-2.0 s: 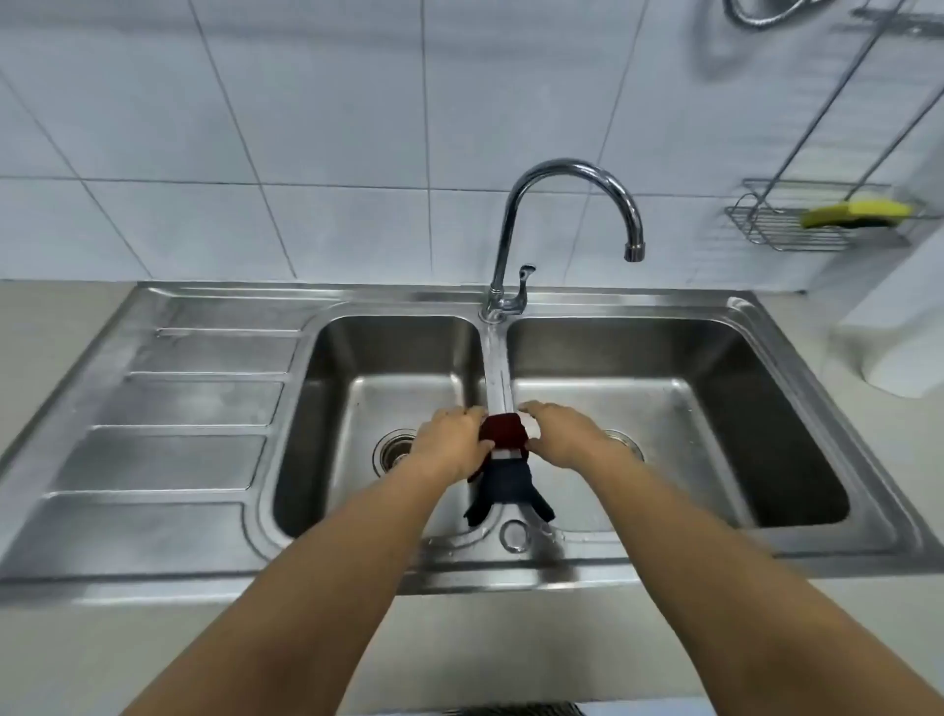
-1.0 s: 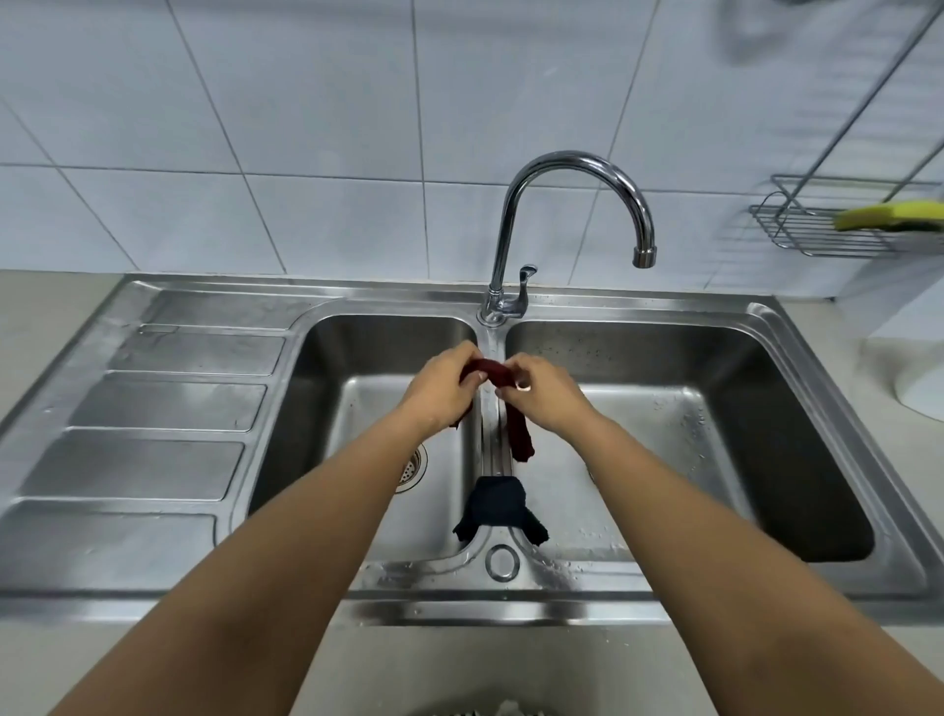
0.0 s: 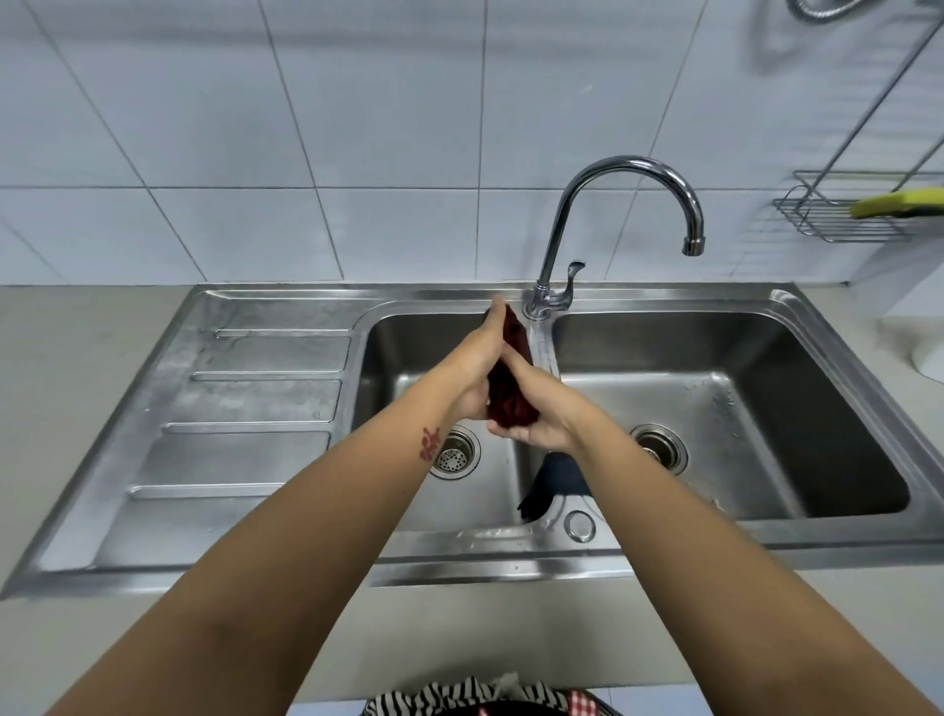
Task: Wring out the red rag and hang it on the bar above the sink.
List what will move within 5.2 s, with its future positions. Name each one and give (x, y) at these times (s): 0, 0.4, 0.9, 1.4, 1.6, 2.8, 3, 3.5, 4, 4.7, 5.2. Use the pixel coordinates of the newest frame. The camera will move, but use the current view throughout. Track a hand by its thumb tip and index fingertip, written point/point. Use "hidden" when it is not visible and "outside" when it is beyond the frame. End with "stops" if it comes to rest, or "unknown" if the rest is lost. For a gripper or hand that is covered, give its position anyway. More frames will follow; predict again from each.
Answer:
red rag: (509, 376) (496, 371) (467, 345) (473, 390) (470, 393) (457, 332) (444, 345) (462, 367) (456, 354) (444, 356) (440, 348)
left hand: (504, 294)/(530, 338) (467, 393)/(466, 331) (424, 338)/(451, 314) (454, 406)/(440, 407) (472, 427)/(454, 419) (411, 325)/(425, 304) (413, 313)/(430, 301) (451, 392)/(444, 391) (475, 379)/(448, 385) (421, 359)/(420, 347) (429, 328)/(418, 314)
right hand: (488, 339)/(469, 375) (464, 360)/(478, 368) (447, 376)/(467, 378) (487, 398)/(498, 396) (481, 382)/(482, 376) (441, 358)/(446, 358) (424, 393)/(438, 393) (475, 359)/(477, 350) (453, 343)/(460, 340) (441, 371)/(454, 382) (435, 397)/(436, 392)

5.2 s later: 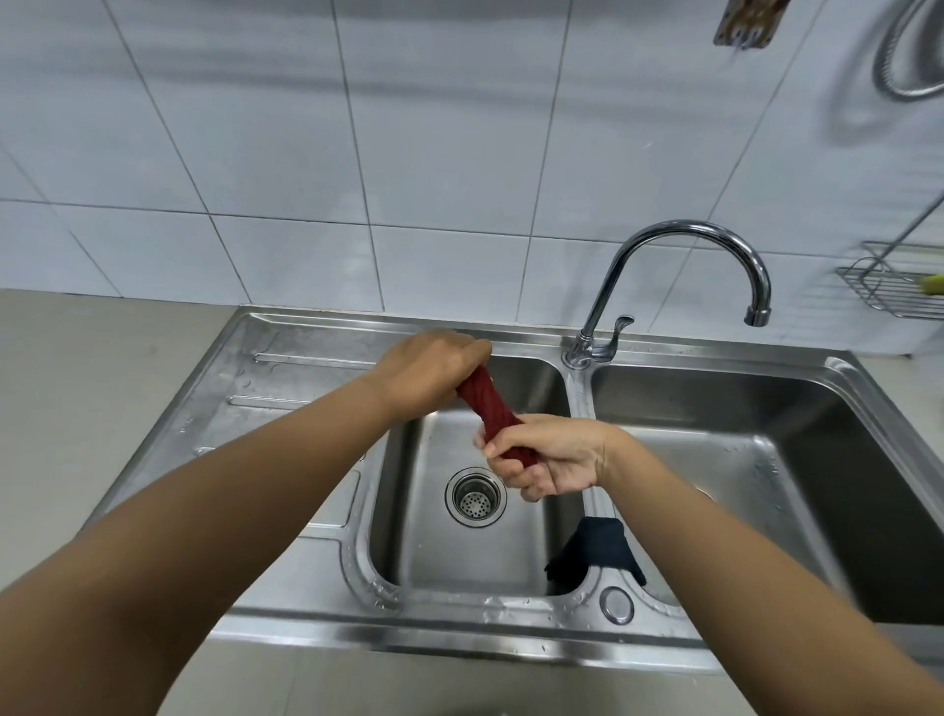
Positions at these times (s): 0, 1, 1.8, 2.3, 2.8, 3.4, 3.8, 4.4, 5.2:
red rag: (490, 406) (507, 389) (501, 374) (502, 363) (508, 383) (475, 364) (510, 377) (490, 369) (542, 352)
left hand: (478, 382)/(468, 367) (530, 427)/(498, 427) (510, 393)/(496, 400) (492, 384)/(486, 395) (496, 336)/(493, 336) (427, 287)/(433, 304) (446, 301)/(451, 297) (401, 290)/(406, 292) (401, 270)/(388, 284)
right hand: (481, 459)/(484, 454) (507, 374)/(522, 371) (512, 392)/(519, 351) (522, 344)/(530, 346) (505, 338)/(514, 338) (527, 337)/(541, 352) (539, 343)/(564, 345) (582, 364)/(583, 357) (632, 292)/(636, 297)

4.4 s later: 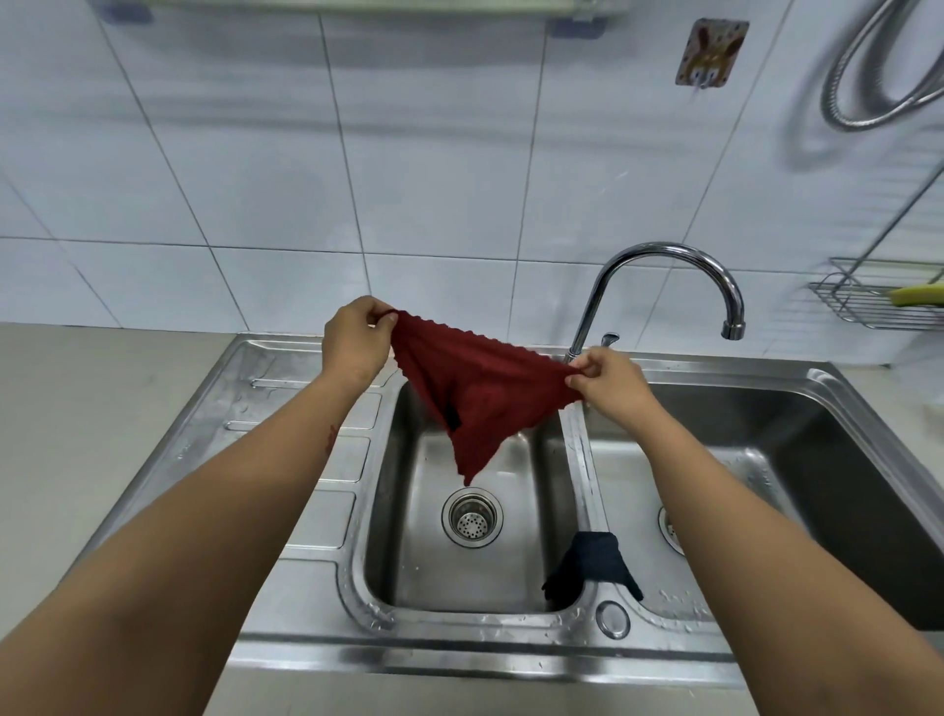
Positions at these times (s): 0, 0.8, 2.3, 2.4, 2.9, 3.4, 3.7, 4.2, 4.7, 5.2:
red rag: (479, 387) (528, 367) (274, 144) (264, 84) (304, 93) (296, 85) (296, 86) (274, 80) (260, 74) (275, 81)
left hand: (392, 313)/(398, 315) (392, 294)/(380, 307) outside outside outside outside outside (144, 1)/outside (129, 26)/outside (184, 91)/(165, 88)
right hand: (568, 380)/(569, 373) (610, 310)/(615, 314) outside outside outside/(343, 8) outside outside outside (311, 10)/outside (334, 127)/(345, 121)

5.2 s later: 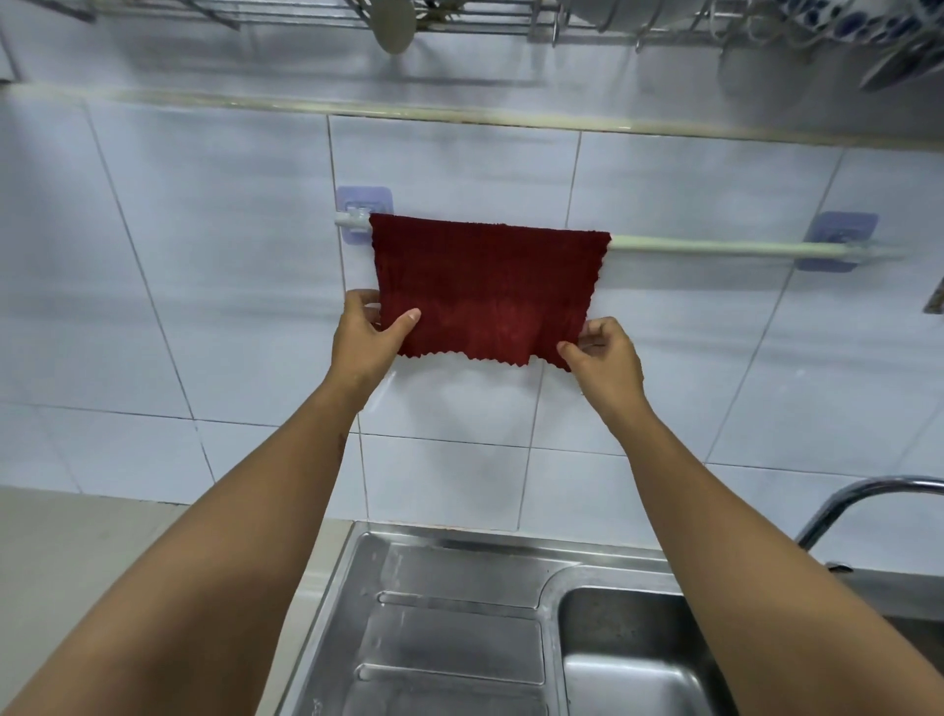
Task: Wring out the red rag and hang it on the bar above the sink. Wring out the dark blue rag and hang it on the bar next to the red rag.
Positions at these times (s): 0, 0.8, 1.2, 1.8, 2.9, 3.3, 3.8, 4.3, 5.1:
red rag: (487, 291) (486, 295) (482, 295) (491, 320) stops
left hand: (415, 307)/(389, 300) (380, 320)/(366, 336) (360, 325)/(362, 342) (351, 368)/(360, 377) outside outside outside (837, 680)/(867, 710) outside/(829, 682)
right hand: (559, 342)/(575, 338) (588, 353)/(587, 359) (591, 353)/(588, 370) (603, 386)/(590, 386) outside outside outside outside outside

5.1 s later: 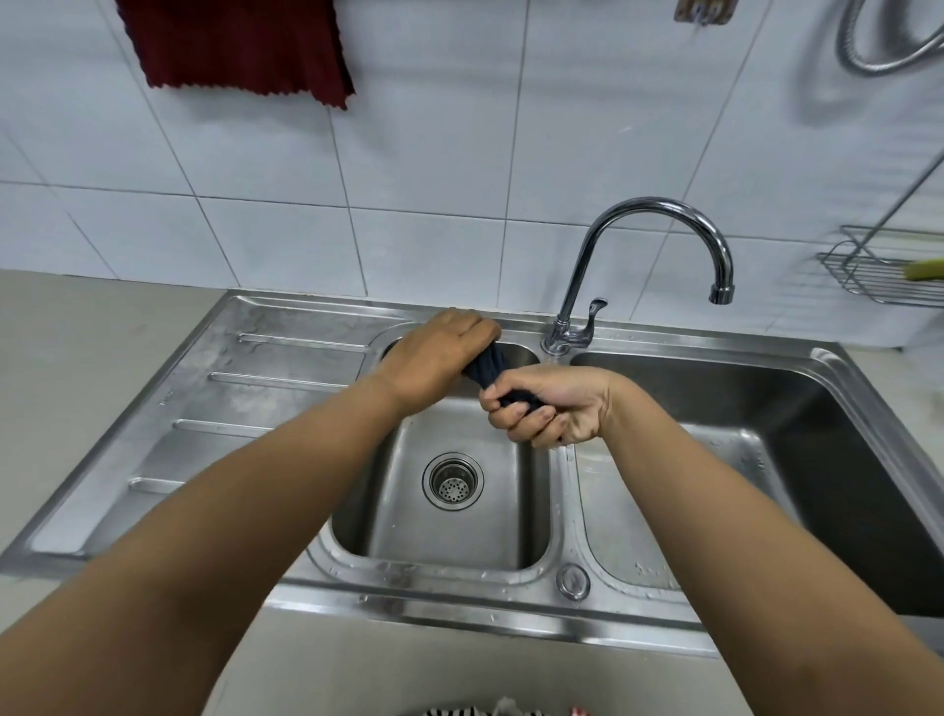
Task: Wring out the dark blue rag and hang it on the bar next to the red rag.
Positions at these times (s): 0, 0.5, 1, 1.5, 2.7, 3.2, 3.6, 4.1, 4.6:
dark blue rag: (491, 371) (497, 407) (496, 391) (485, 386) (489, 384) (495, 355) (490, 388) (478, 387) (472, 376)
left hand: (469, 358)/(487, 336) (477, 421)/(472, 418) (517, 426)/(492, 429) (440, 372)/(449, 353) (486, 415)/(475, 404) (519, 388)/(486, 395) (476, 404)/(465, 390) (447, 358)/(453, 339) (469, 342)/(453, 331)
right hand: (483, 406)/(502, 405) (507, 410)/(520, 406) (503, 382)/(505, 374) (472, 377)/(477, 398) (500, 370)/(504, 361) (499, 350)/(506, 344) (494, 405)/(508, 394) (470, 388)/(470, 390) (458, 427)/(481, 425)

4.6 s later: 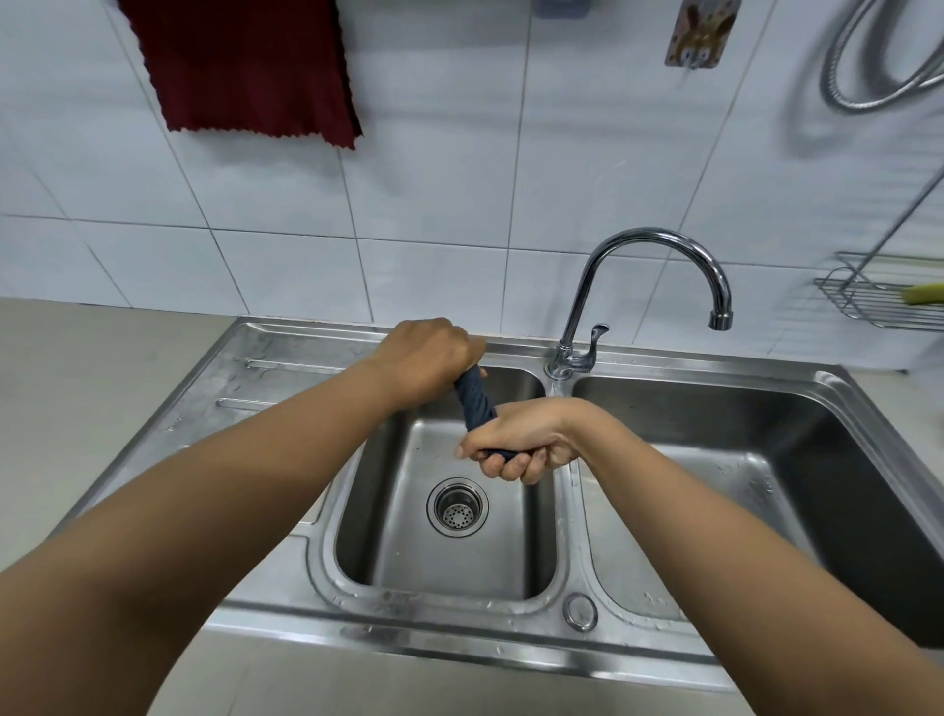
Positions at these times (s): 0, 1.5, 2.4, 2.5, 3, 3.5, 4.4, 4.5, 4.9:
dark blue rag: (476, 403) (482, 353) (501, 409) (495, 411) (478, 408) (470, 401) (449, 382) (455, 366) (472, 357)
left hand: (473, 370)/(458, 359) (484, 355)/(474, 378) (493, 361)/(488, 365) (486, 350)/(480, 361) (429, 329)/(437, 320) (399, 328)/(382, 339) (376, 304)/(367, 314) (378, 303)/(366, 314) (366, 303)/(354, 317)
right hand: (463, 454)/(485, 452) (491, 376)/(511, 339) (491, 331)/(500, 340) (493, 326)/(504, 337) (505, 385)/(519, 382) (570, 371)/(563, 370) (589, 338)/(596, 344) (582, 332)/(587, 338) (593, 330)/(596, 337)

